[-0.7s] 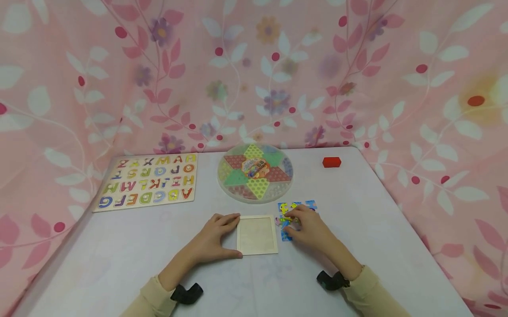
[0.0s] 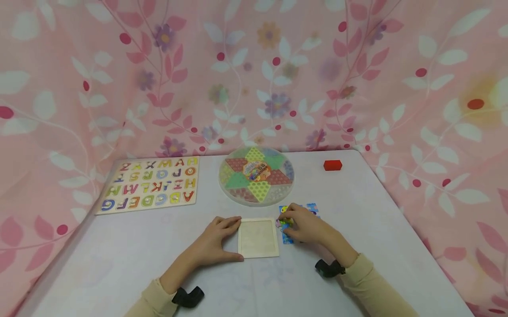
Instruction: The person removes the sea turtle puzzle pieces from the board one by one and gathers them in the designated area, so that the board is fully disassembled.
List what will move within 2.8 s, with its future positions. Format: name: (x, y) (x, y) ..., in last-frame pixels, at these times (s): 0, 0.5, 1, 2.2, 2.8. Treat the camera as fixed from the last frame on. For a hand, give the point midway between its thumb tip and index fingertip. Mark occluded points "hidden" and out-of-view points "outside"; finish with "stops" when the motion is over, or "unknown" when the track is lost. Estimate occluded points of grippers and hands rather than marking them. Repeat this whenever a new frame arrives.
blue, green and pink jigsaw piece: (283, 224) (284, 222) (283, 221) (321, 235) (321, 234)
right hand: (280, 228) (280, 229) (280, 227) (319, 238) (323, 233)

